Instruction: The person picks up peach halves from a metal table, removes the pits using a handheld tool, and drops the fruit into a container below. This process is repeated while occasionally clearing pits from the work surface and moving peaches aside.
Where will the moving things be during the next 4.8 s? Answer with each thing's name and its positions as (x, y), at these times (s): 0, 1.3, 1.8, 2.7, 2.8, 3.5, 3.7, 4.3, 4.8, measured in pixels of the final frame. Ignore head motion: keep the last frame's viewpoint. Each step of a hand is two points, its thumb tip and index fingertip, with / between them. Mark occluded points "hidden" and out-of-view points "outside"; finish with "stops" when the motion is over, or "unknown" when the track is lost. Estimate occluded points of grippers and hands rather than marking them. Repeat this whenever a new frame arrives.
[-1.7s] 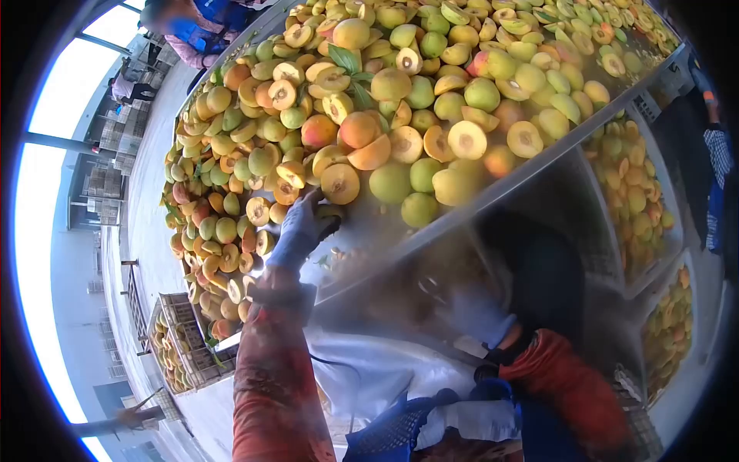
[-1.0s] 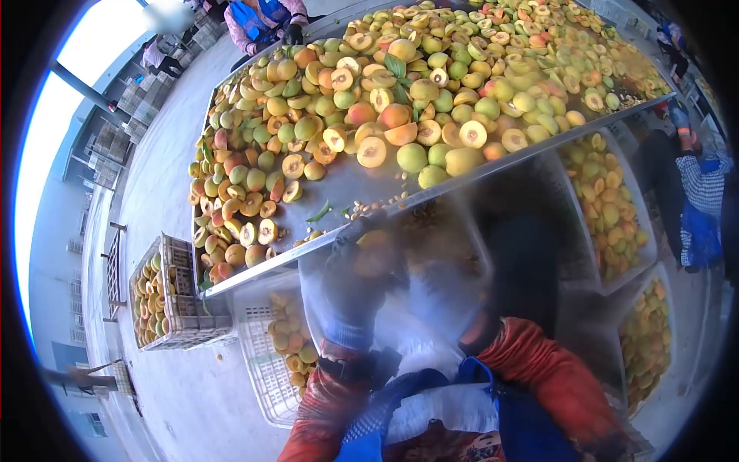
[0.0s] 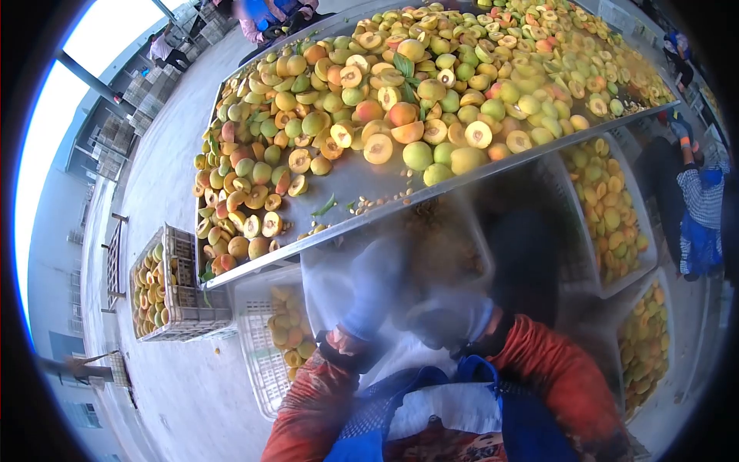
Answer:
large yellow peach half: (378, 149) (378, 149) (367, 185) (377, 250) (375, 255) (375, 247) (375, 246) (375, 241) hidden
left hand: (395, 245)/(399, 238) (373, 150)/(361, 144) (367, 193)/(364, 184) (385, 251)/(378, 229) (384, 252)/(371, 227) (415, 246)/(410, 224) (423, 245)/(425, 225) (376, 235)/(367, 218) (239, 238)/(224, 230)
right hand: (405, 320)/(402, 315) (441, 242)/(438, 225) (421, 243)/(428, 230) (396, 280)/(407, 277) (393, 287)/(402, 280) (410, 311)/(419, 321) (418, 310)/(420, 315) (424, 296)/(417, 293) (409, 203)/(413, 192)

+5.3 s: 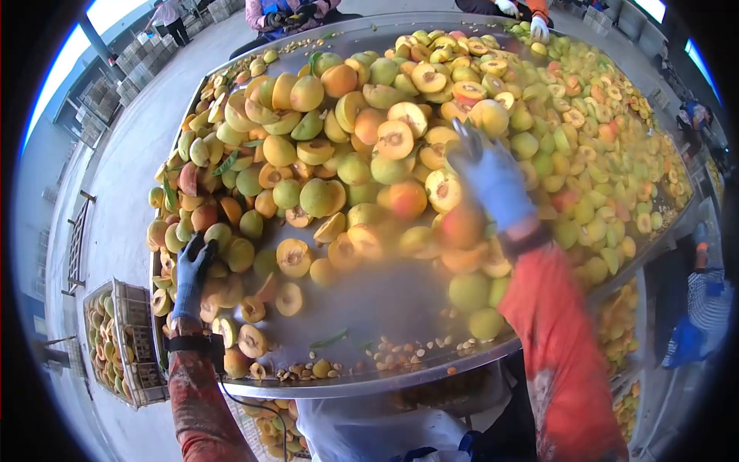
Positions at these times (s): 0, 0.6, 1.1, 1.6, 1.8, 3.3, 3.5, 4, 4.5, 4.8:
metal pitting tool: hidden hidden (450, 427) hidden hidden hidden (463, 445) (464, 401) outside (441, 451)
orange-yellow peach half: hidden hidden (374, 417) (446, 440) (447, 444) (411, 431) (309, 457) hidden hidden hidden
yellow peach half: hidden hidden (293, 366) (293, 366) (293, 366) (293, 366) (293, 366) (297, 351) (391, 456) (411, 458)
left hand: (214, 246)/(206, 233) (331, 301)/(324, 275) (384, 422)/(365, 400) (430, 447)/(437, 423) (432, 451)/(430, 428) (403, 438)/(402, 414) (303, 445)/(303, 432) (303, 340)/(287, 318) (384, 451)/(376, 426) (410, 443)/(402, 427)
right hand: (455, 156)/(470, 140) (415, 258)/(418, 236) (446, 445)/(453, 425) outside/(464, 434) outside/(472, 458) outside (466, 448)/(462, 440) (461, 419)/(472, 404) outside outside/(443, 461)

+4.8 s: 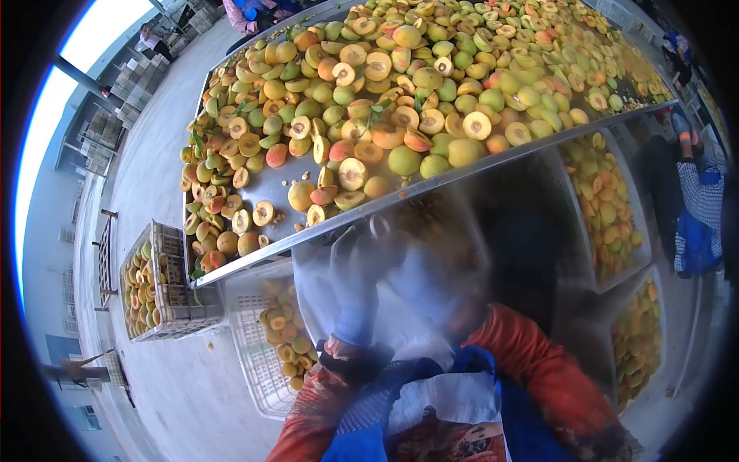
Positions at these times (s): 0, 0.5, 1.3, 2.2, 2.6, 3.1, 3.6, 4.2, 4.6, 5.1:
metal pitting tool: (379, 229) hidden hidden hidden hidden hidden hidden (406, 256) (405, 268) hidden
yellow peach half: (356, 240) (384, 242) (390, 254) (403, 239) (408, 233) hidden hidden hidden hidden hidden
red-blushed peach half: (324, 195) (324, 195) (324, 195) (324, 195) (324, 195) (324, 195) (360, 212) (367, 249) stops
left hand: (362, 241)/(356, 227) (380, 247)/(371, 227) (381, 258)/(380, 235) (390, 235)/(391, 227) (412, 231)/(407, 209) (261, 246)/(250, 228) (352, 224)/(358, 191) (369, 246)/(358, 222) (358, 248)/(352, 225) (376, 255)/(366, 246)
right hand: (383, 256)/(388, 250) (399, 280)/(416, 268) (407, 281)/(422, 269) (402, 297)/(413, 307) (409, 289)/(408, 295) (424, 255)/(428, 245) (415, 243)/(410, 240) (396, 274)/(408, 256) (407, 276)/(410, 261) (402, 282)/(403, 267)

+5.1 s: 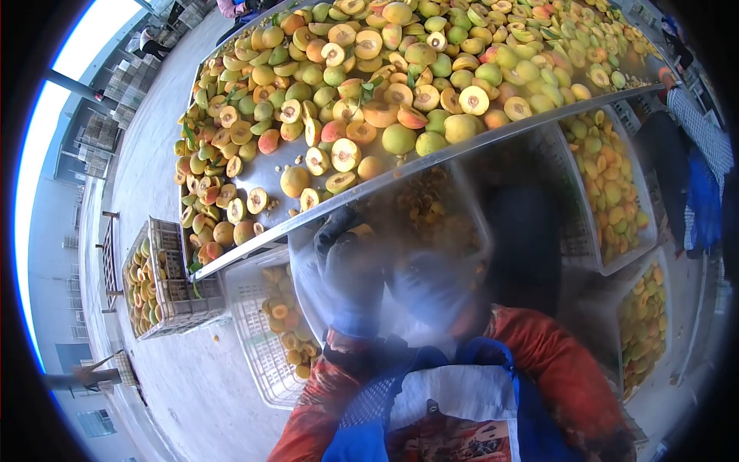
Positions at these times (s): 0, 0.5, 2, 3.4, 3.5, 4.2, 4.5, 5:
metal pitting tool: hidden hidden (421, 216) (391, 256) hidden hidden hidden (416, 223)
small yellow peach half: (309, 200) (309, 200) (309, 200) (357, 237) (360, 238) (324, 250) (309, 255) hidden
round golden peach half: (296, 180) (296, 180) (296, 180) (296, 180) (296, 180) (296, 180) (296, 180) (298, 162)
left hand: (369, 239)/(357, 229) (364, 221)/(369, 213) (258, 247)/(250, 241) (348, 231)/(360, 231) (348, 233)/(359, 231) (367, 229)/(370, 225) (315, 248)/(306, 234) (301, 180)/(288, 149)
right hand: (398, 267)/(399, 251) (394, 274)/(399, 268) (424, 236)/(430, 226) (391, 265)/(390, 250) (393, 268)/(391, 254) (394, 302)/(396, 300) (417, 254)/(411, 252) (423, 240)/(431, 227)

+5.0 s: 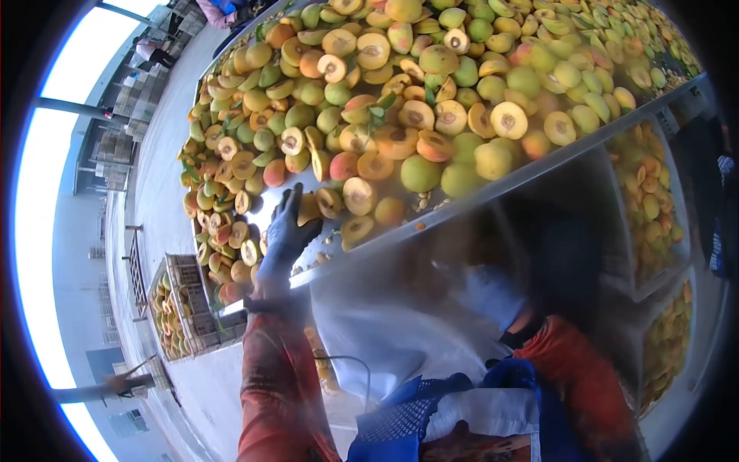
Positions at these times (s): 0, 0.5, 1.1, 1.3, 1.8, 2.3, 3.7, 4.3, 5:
metal pitting tool: (442, 269) (390, 303) (417, 304) (408, 295) (427, 309) hidden hidden (450, 283) (416, 313)
round golden peach half: (306, 209) (326, 311) (372, 334) (387, 318) (380, 314) (387, 326) (428, 323) hidden hidden
pale yellow peach half: (329, 202) (329, 202) (329, 202) (329, 202) (329, 202) (329, 202) (329, 202) (329, 202) (336, 272)
left hand: (312, 226)/(294, 191) (319, 300)/(335, 267) (371, 321)/(352, 288) (381, 308)/(370, 284) (376, 305)/(364, 290) (398, 310)/(378, 299) (406, 291)/(411, 274) (272, 327)/(265, 315) (339, 276)/(337, 254)
right hand: (450, 290)/(459, 272) (383, 327)/(386, 296) (403, 336)/(395, 321) (416, 325)/(425, 306) (422, 324)/(428, 312) (427, 329)/(434, 324) (427, 369)/(439, 373) (459, 302)/(464, 286) (409, 310)/(420, 291)

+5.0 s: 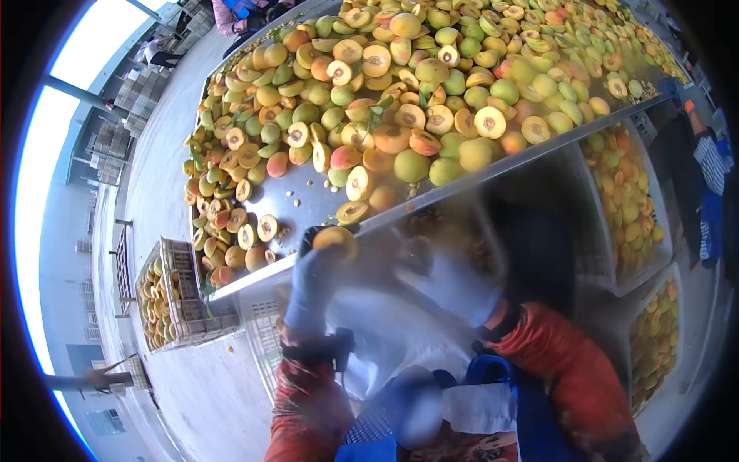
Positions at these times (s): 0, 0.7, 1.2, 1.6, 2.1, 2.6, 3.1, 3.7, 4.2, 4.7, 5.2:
metal pitting tool: (406, 275) (415, 290) hidden hidden hidden hidden (438, 254) hidden hidden hidden hidden
pale yellow peach half: (334, 241) (372, 265) (387, 278) (358, 283) (328, 287) (303, 290) hidden hidden hidden hidden hidden
yellow-green peach half: (352, 211) (352, 211) (352, 211) (352, 211) (352, 211) (352, 211) (356, 205) (382, 270) (384, 267) (396, 280) hidden
left hand: (336, 245)/(335, 227) (372, 268)/(369, 250) (389, 278)/(381, 258) (388, 272)/(392, 257) (409, 272)/(414, 248) (304, 275)/(304, 261) (359, 210)/(343, 192) (380, 280)/(372, 257) (389, 274)/(373, 257) (397, 282)/(394, 265) (403, 282)/(404, 260)
right hand: (400, 270)/(409, 255) (410, 300)/(419, 288) (411, 307)/(419, 290) (410, 337)/(411, 331) (417, 323)/(424, 325) (433, 299)/(428, 295) (445, 271)/(454, 257) (399, 290)/(406, 273) (412, 301)/(419, 290) (418, 312)/(424, 298) (423, 340)/(426, 338)

